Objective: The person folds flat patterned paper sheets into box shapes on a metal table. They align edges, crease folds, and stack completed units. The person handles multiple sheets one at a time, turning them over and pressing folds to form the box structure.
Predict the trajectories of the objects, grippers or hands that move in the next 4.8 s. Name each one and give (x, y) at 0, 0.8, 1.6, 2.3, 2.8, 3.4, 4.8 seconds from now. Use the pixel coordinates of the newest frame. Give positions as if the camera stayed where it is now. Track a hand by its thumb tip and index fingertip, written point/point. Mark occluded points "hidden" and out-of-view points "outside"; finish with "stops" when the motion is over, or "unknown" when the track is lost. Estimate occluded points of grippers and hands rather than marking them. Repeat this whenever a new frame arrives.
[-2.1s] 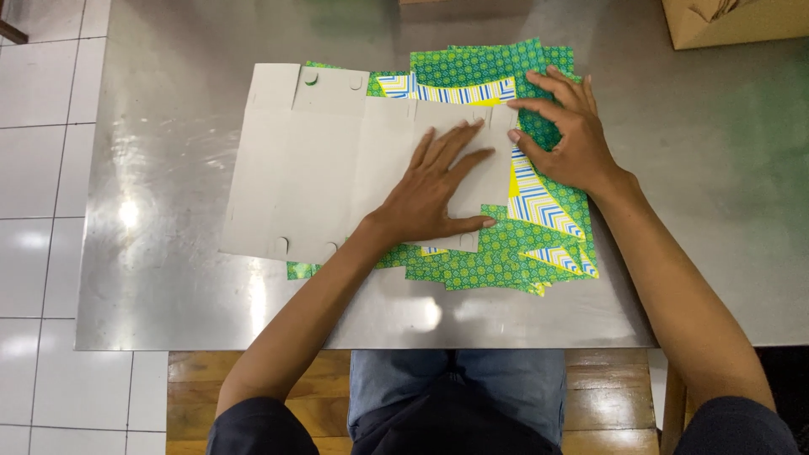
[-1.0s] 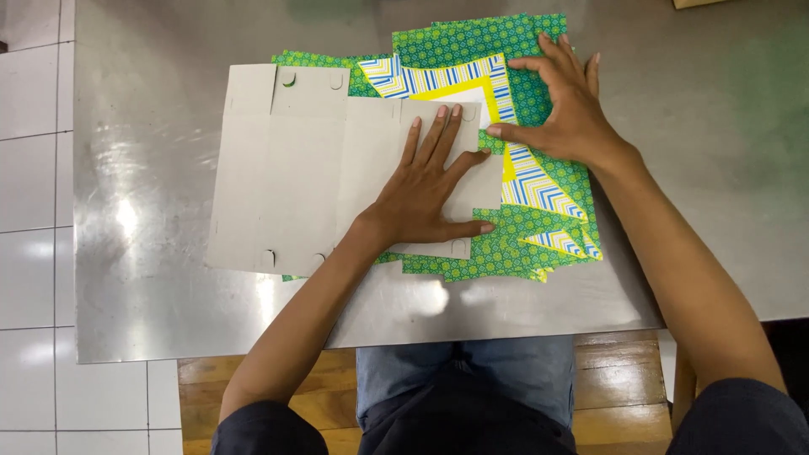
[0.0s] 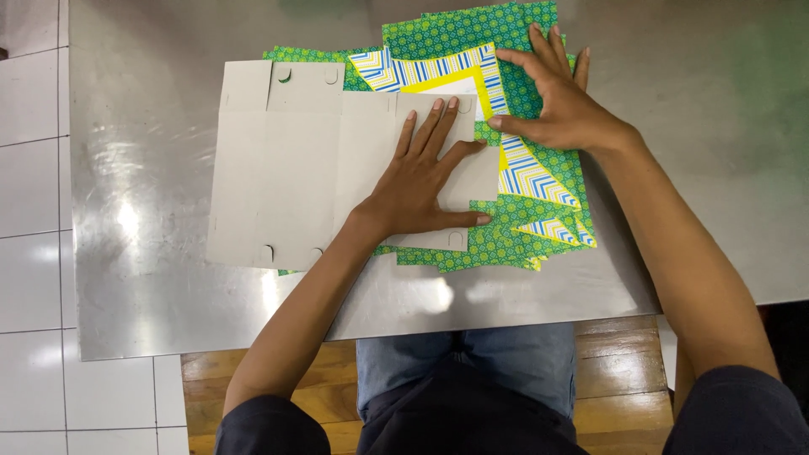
left hand: (489, 222)/(485, 148) (488, 223)/(487, 148) (487, 226)/(486, 138) (495, 221)/(490, 135) (493, 222)/(490, 137) (489, 220)/(486, 132) (485, 216)/(486, 215)
right hand: (492, 126)/(495, 53) (493, 127)/(493, 52) (481, 124)/(489, 61) (493, 119)/(488, 56) (506, 127)/(488, 73) (487, 123)/(490, 69) (504, 94)/(502, 94)

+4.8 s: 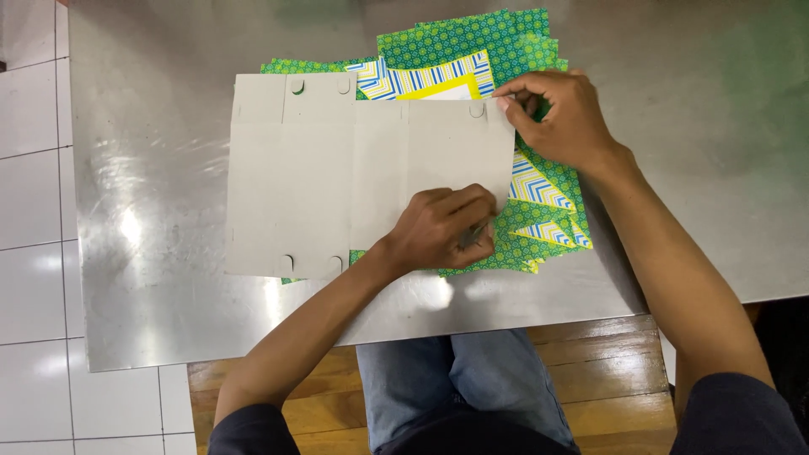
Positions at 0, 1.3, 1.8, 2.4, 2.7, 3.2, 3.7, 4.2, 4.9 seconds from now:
left hand: (483, 222)/(484, 221) (485, 226)/(469, 222) (475, 217)/(466, 143) (471, 215)/(466, 151) stops
right hand: (499, 102)/(497, 102) (484, 120)/(478, 113) (474, 127)/(475, 132) (471, 123)/(484, 92) (469, 123)/(483, 90) (468, 129)/(480, 92) (455, 126)/(478, 91) (479, 129)/(473, 96) (458, 126)/(475, 94)

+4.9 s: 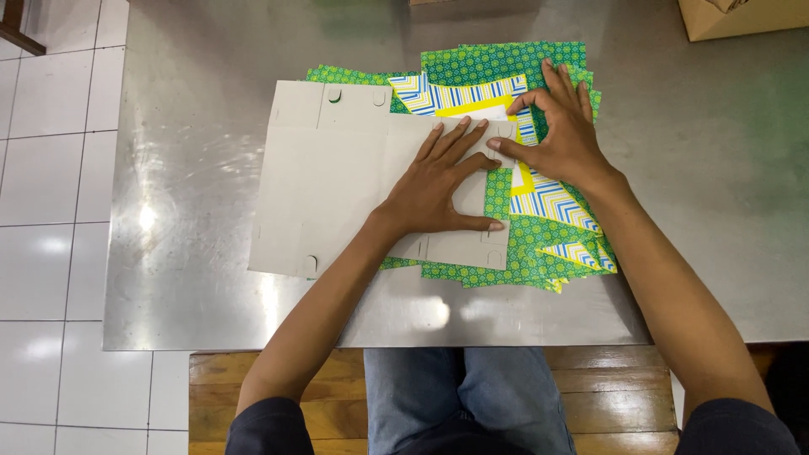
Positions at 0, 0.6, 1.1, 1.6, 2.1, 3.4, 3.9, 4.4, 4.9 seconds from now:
left hand: (498, 229)/(501, 167) (497, 229)/(500, 168) (498, 229)/(499, 168) (498, 230)/(500, 169) (499, 230)/(501, 168) (486, 198)/(479, 139) stops
right hand: (493, 144)/(513, 115) (514, 151)/(508, 119) (509, 147)/(508, 121) (514, 149)/(508, 122) (494, 144)/(508, 119) (471, 221)/(491, 105) (488, 214)/(489, 110) (482, 216)/(488, 110) (480, 217)/(488, 109)

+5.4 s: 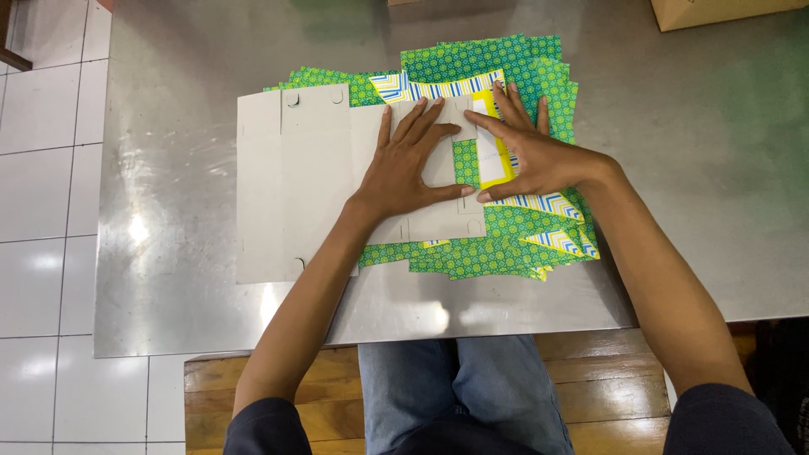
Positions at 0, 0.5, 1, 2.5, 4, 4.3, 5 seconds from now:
flat die-cut box sheet, grey with green patterned reverse: (360, 176) (360, 176) (360, 176) (375, 165) (385, 156) stops
left hand: (469, 191)/(459, 130) (468, 188)/(460, 131) (469, 178)/(455, 116) (504, 225)/(504, 167) (453, 237)/(476, 174) (456, 233)/(483, 184) (478, 228)/(479, 176)
right hand: (479, 201)/(465, 113) (458, 209)/(461, 108) (474, 201)/(464, 111) (499, 106)/(515, 65) (489, 144)/(482, 143) (494, 136)/(486, 139) (488, 141)/(480, 136)

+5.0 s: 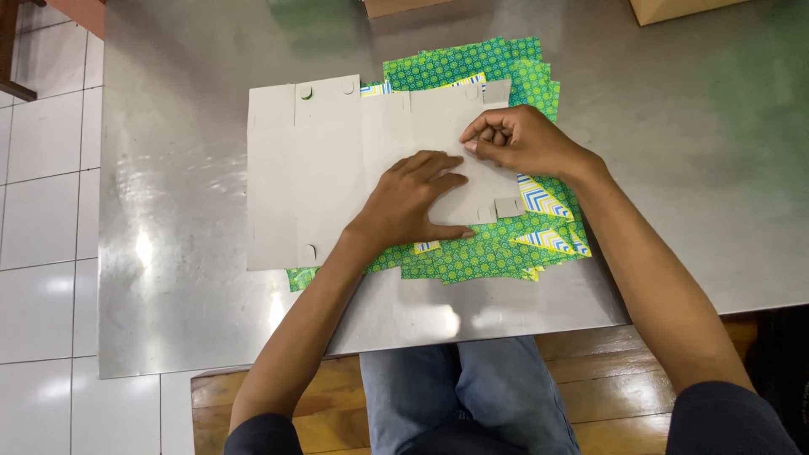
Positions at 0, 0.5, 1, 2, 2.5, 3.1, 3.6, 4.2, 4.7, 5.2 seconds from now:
left hand: (467, 234)/(465, 183) (458, 193)/(461, 179) (445, 185)/(415, 114) (438, 173)/(417, 110) stops
right hand: (472, 147)/(464, 143) (475, 150)/(466, 141) (489, 196)/(463, 109) (426, 195)/(448, 112) (429, 199)/(442, 119) (481, 190)/(469, 111) (457, 192)/(462, 104) (425, 194)/(440, 123) (442, 194)/(441, 129) (462, 192)/(447, 132)

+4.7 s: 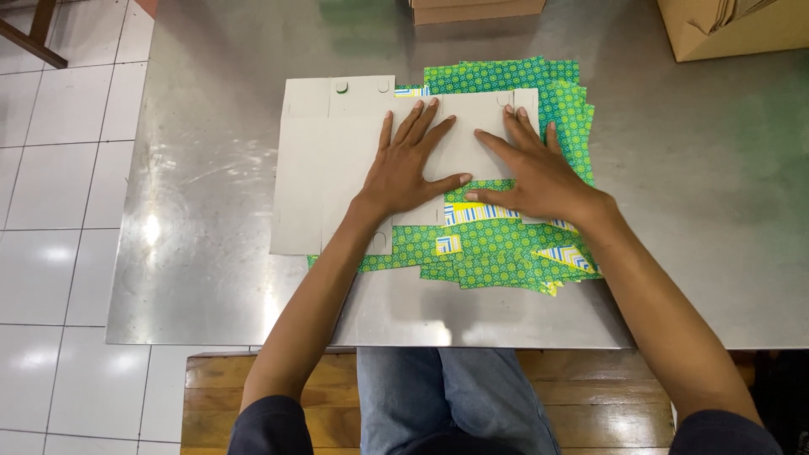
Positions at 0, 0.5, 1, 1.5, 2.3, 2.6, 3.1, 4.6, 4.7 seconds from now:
flat die-cut box sheet, grey with green patterned reverse: (398, 162) (397, 161) (397, 162) (399, 166) (397, 195) (397, 196) (397, 195) (399, 206) (399, 206)
left hand: (471, 179)/(456, 119) (470, 178)/(456, 119) (470, 179)/(456, 119) (467, 175)/(454, 124) (462, 170)/(442, 120) (461, 170)/(443, 124) (464, 173)/(456, 152) (488, 191)/(488, 179) (488, 191)/(488, 178)
right hand: (471, 199)/(476, 136) (493, 198)/(483, 139) (465, 198)/(477, 135) (485, 178)/(485, 138) (510, 136)/(504, 120) (509, 139)/(502, 115) (522, 127)/(509, 111) (480, 158)/(505, 114) (473, 158)/(499, 110)

